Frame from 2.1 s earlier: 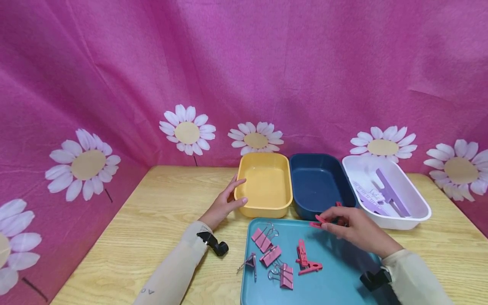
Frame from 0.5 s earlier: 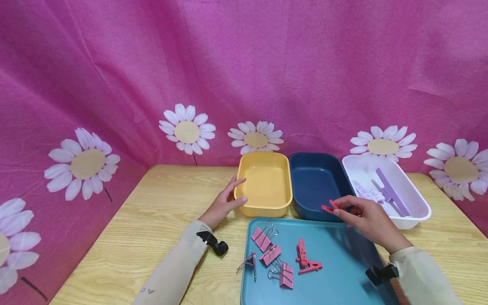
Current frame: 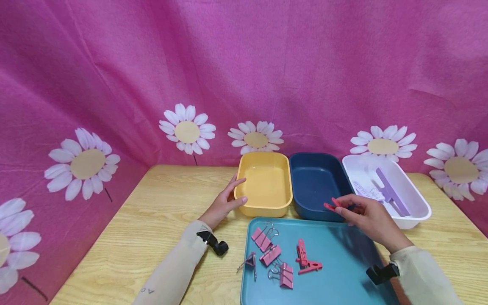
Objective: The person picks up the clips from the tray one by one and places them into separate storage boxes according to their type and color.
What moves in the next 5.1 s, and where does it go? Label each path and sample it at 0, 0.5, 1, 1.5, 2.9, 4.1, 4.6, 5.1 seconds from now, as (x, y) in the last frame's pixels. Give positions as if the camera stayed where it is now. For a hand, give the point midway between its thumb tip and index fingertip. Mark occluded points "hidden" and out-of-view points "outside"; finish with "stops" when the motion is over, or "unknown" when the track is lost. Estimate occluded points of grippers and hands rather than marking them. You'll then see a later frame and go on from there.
red plastic clothespin: (332, 205) (334, 204) (334, 204) (336, 202) (333, 193) (323, 196) stops
right hand: (334, 204) (336, 203) (336, 203) (336, 201) (333, 191) (335, 190) (332, 189) (322, 195)

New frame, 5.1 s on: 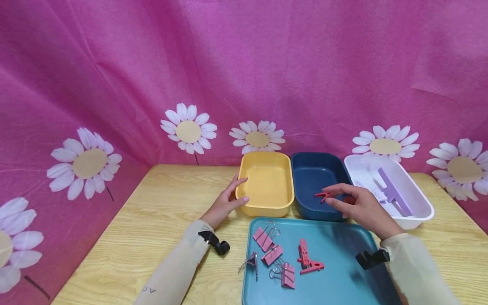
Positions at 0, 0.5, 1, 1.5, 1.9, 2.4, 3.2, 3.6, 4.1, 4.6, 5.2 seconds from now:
right hand: (324, 194) (315, 207) (309, 220) (309, 225) (308, 229) (303, 236) (300, 242) (300, 242) (302, 242) (304, 239) (306, 233)

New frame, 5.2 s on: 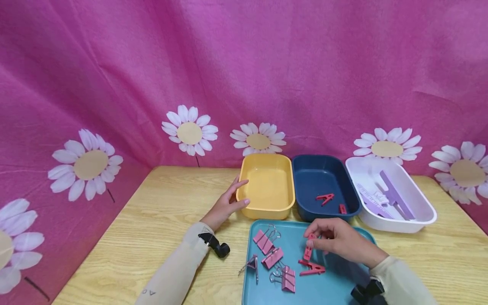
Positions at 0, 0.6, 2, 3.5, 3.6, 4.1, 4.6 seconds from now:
red plastic clothespin: (310, 247) (313, 235) (322, 203) (339, 197) stops
right hand: (307, 236) (311, 224) (321, 195) (338, 188) stops

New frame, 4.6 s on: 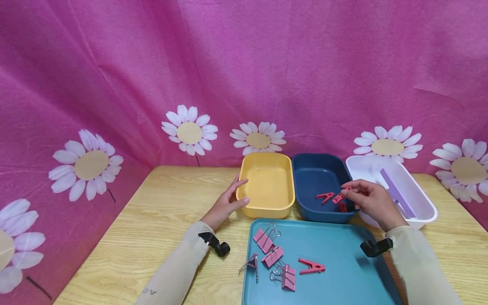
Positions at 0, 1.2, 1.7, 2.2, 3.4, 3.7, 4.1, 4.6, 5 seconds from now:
red plastic clothespin: (341, 196) (322, 205) stops
right hand: (341, 187) (342, 186) (342, 185) (338, 185) (318, 237) (316, 248) (312, 259) (311, 264) (312, 264)

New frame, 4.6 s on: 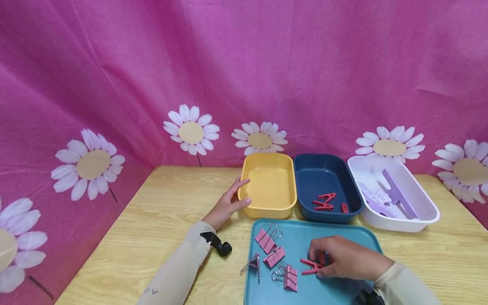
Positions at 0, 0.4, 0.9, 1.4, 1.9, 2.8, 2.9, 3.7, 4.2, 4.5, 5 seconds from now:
red plastic clothespin: (314, 268) (314, 267) (314, 268) (313, 264) (312, 261) (314, 244) (314, 242) (314, 206) (316, 187) (325, 186) (332, 188)
right hand: (314, 265) (314, 264) (314, 264) (313, 260) (313, 258) (315, 244) (316, 242) (318, 208) (318, 192) (326, 190) (333, 191)

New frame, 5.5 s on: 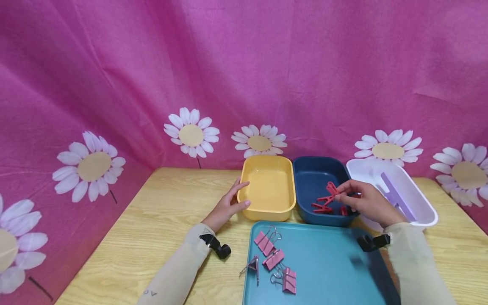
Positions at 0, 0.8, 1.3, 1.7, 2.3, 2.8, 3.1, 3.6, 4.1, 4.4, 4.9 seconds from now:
red plastic clothespin: (333, 191) (336, 193) (336, 194) (336, 194) (336, 210) (336, 210) (336, 210) (336, 210) (336, 210) (336, 210) hidden
right hand: (335, 193) (337, 195) (337, 196) (337, 196) (338, 194) (338, 195) (338, 195) (337, 193) (326, 189) (317, 196) (311, 207)

